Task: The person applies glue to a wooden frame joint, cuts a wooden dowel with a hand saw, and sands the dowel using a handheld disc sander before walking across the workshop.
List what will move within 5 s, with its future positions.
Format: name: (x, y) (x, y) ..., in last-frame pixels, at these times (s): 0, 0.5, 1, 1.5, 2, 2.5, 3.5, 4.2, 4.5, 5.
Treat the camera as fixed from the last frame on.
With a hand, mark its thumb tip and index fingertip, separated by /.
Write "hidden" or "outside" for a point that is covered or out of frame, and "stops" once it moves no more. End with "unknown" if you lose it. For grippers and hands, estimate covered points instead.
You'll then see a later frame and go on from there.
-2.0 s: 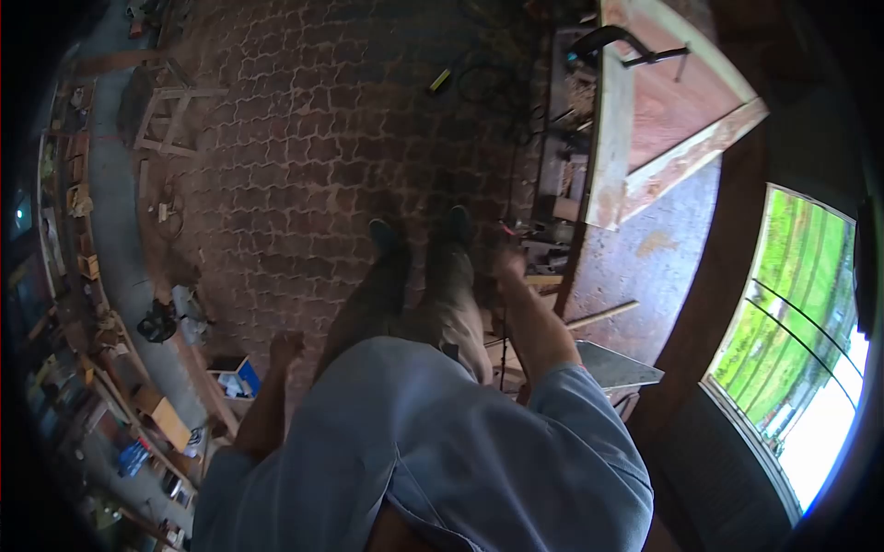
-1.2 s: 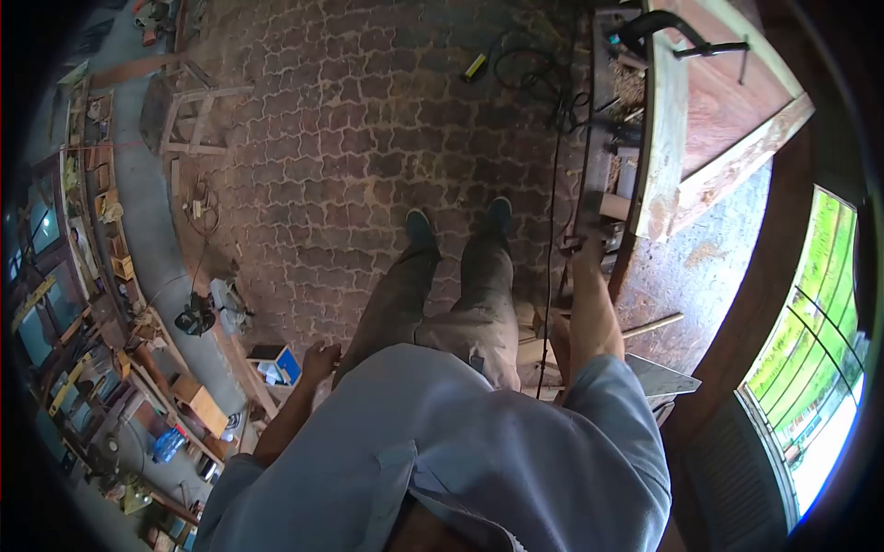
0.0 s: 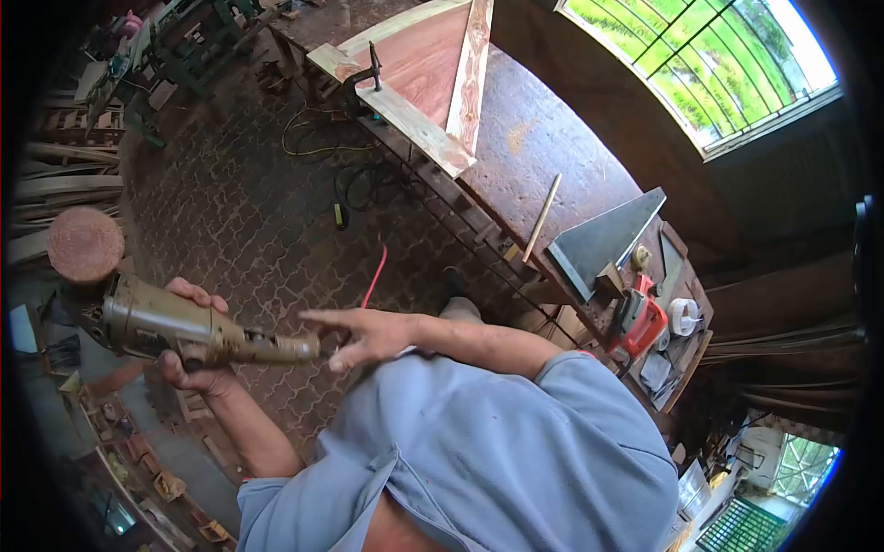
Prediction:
handheld disc sander: (173, 326) (293, 180) (333, 130) (336, 188) (353, 197) (344, 203) (333, 246) stops
wooden dowel: (541, 218) (541, 218) (543, 214) (477, 189) (413, 199) (401, 191) (388, 214) stops
left hand: (171, 359)/(173, 285) (278, 217)/(291, 189) (310, 162)/(321, 160) (330, 204)/(355, 204) (350, 206)/(375, 200) (346, 214)/(369, 201) (348, 264)/(357, 233) stops
right hand: (334, 366)/(302, 316) (363, 274)/(338, 264) (528, 194)/(543, 200) (478, 171)/(467, 176) (411, 175)/(395, 192) (398, 168)/(388, 189) (386, 194)/(374, 215) stops

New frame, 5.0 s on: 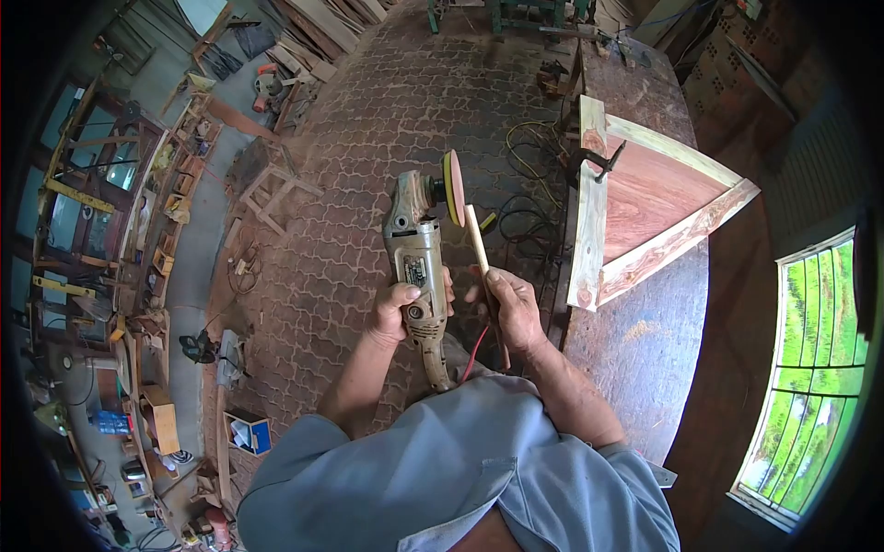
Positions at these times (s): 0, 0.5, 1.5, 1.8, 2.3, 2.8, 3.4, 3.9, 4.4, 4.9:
handheld disc sander: (418, 266) (417, 264) (430, 210) (458, 202) (603, 327) (614, 402) stops
wooden dowel: (488, 284) (486, 281) (480, 299) (475, 307) (531, 381) (545, 410) (540, 426) (465, 413) (500, 422) (523, 352)
left hand: (412, 289)/(444, 273) (411, 289)/(443, 270) (405, 215)/(459, 201) (432, 206)/(490, 209) (580, 281)/(580, 303) (427, 286)/(425, 268) (438, 290)/(439, 278) (445, 299)/(452, 280) (484, 322)/(483, 305) (472, 349)/(455, 346)
right hand: (488, 273)/(472, 272) (484, 270)/(469, 266) (456, 312)/(469, 278) (440, 322)/(462, 302) (518, 359)/(513, 365) (554, 388)/(545, 396) (548, 396)/(538, 411) (460, 411)/(459, 413) (494, 421)/(504, 418) (528, 352)/(526, 346)

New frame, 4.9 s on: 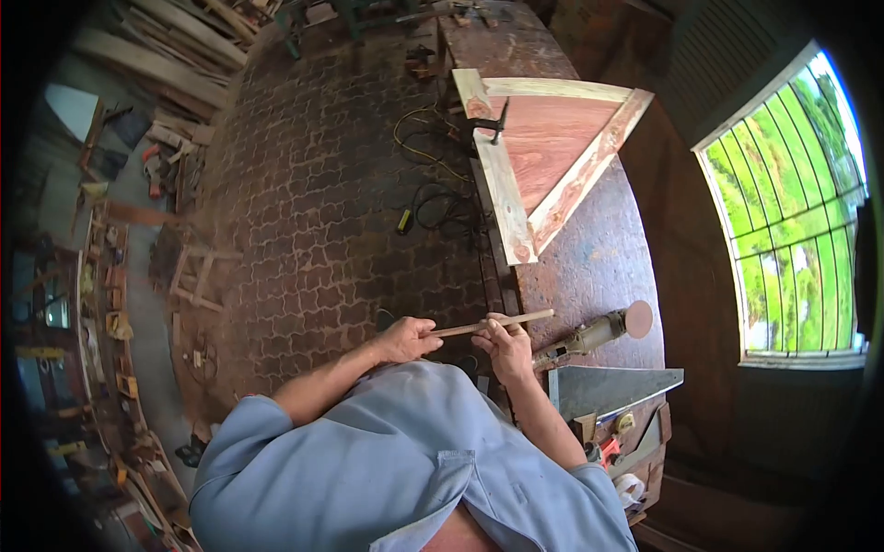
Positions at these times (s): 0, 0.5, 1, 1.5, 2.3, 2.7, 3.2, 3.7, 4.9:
wooden dowel: (488, 324) (389, 269) (392, 190) (404, 84) (410, 87) (421, 66) (409, 80) stops
claw hammer: (423, 15) (423, 15) (423, 15) (423, 15) (434, 1) (401, 26) (350, 87) (326, 116) (347, 96)
left hand: (440, 341)/(424, 346) (357, 274)/(346, 278) (334, 195)/(326, 202) (360, 109)/(358, 108) (432, 6)/(430, 8) (385, 30)/(383, 34) (353, 91)/(352, 94) (331, 119)/(332, 121) (350, 89)/(354, 93)
right hand: (493, 322)/(488, 318) (366, 271)/(370, 258) (385, 187)/(390, 187) (399, 80)/(402, 84) (407, 84)/(411, 90) (414, 64)/(419, 66) (384, 85)/(383, 84) stops

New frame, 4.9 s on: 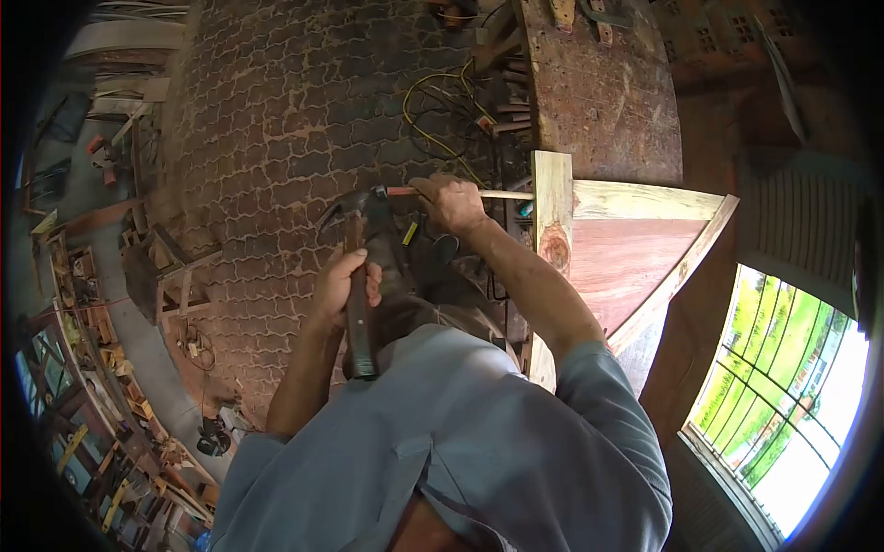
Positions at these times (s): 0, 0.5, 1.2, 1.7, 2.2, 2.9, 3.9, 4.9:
claw hammer: (356, 273) (351, 274) (338, 277) (333, 271) (351, 270) (362, 270) (353, 271) (351, 264)
left hand: (359, 249)/(368, 255) (356, 255)/(363, 264) (339, 248)/(349, 261) (336, 247)/(337, 248) (355, 250)/(360, 241) (373, 246)/(372, 249) (366, 251)/(362, 247) (368, 259)/(363, 252)
right hand: (421, 196)/(414, 184) (422, 208)/(415, 190) (416, 200)/(426, 198) stops

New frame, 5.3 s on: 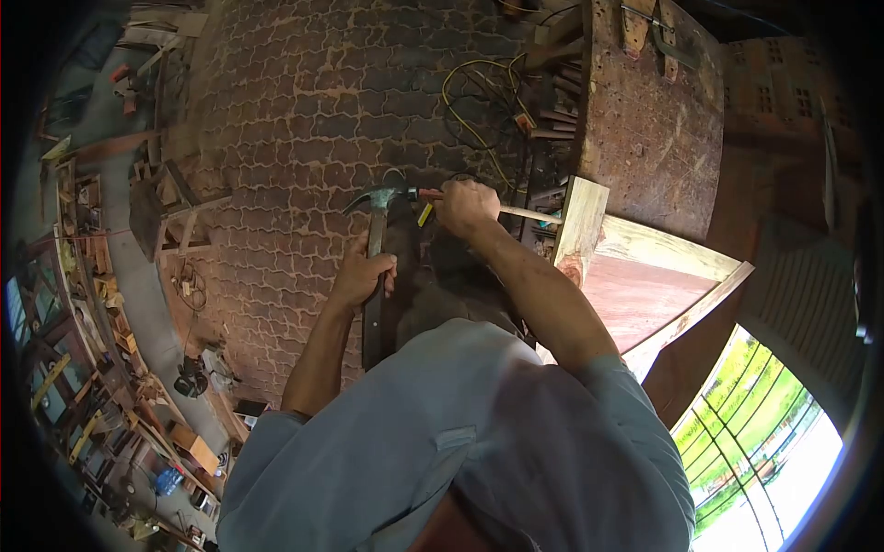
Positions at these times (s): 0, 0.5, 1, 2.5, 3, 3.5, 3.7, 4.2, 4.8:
claw hammer: (374, 268) (361, 259) (331, 252) (365, 258) (364, 258) (310, 241) (309, 202) (354, 185) (485, 422)
left hand: (395, 258)/(389, 239) (378, 247)/(375, 228) (343, 238)/(337, 229) (379, 246)/(372, 218) (384, 254)/(386, 222) (332, 251)/(333, 240) (327, 217)/(334, 205) (351, 206)/(368, 195) (473, 443)/(481, 438)
right hand: (439, 204)/(448, 202) (438, 201)/(446, 201) (440, 202)/(448, 200) (448, 197)/(450, 195) (446, 199)/(454, 196) (457, 212)/(467, 203) (454, 215)/(465, 206) (421, 320)/(427, 318) (398, 400)/(395, 396)

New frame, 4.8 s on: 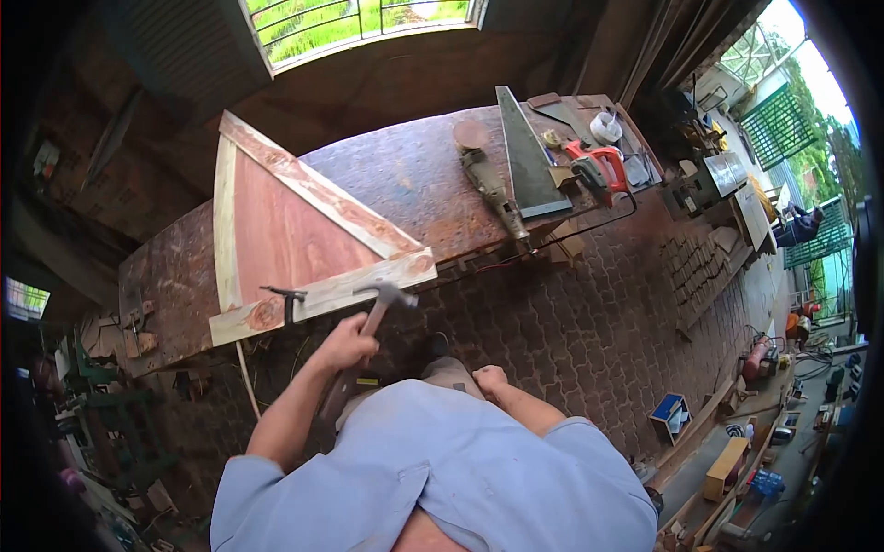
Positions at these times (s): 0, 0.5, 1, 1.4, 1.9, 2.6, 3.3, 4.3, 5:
claw hammer: (363, 338) (437, 238) stops
small white glue bottle: hidden hidden hidden hidden hidden hidden (440, 237) (242, 358) (240, 357)
left hand: (375, 347)/(374, 337) (468, 312)/(462, 311) (271, 419)/(257, 418) (285, 417)/(265, 416) (390, 404)/(382, 410) (469, 331)/(459, 342) (460, 250)/(438, 243) (243, 351)/(247, 358) (238, 351)/(245, 356)
right hand: (473, 373)/(478, 373) (501, 354)/(501, 360) (458, 362)/(459, 363) (470, 386)/(472, 383) (604, 197)/(602, 200) (598, 121)/(612, 128) (445, 253)/(434, 239) (329, 291)/(324, 262) unknown

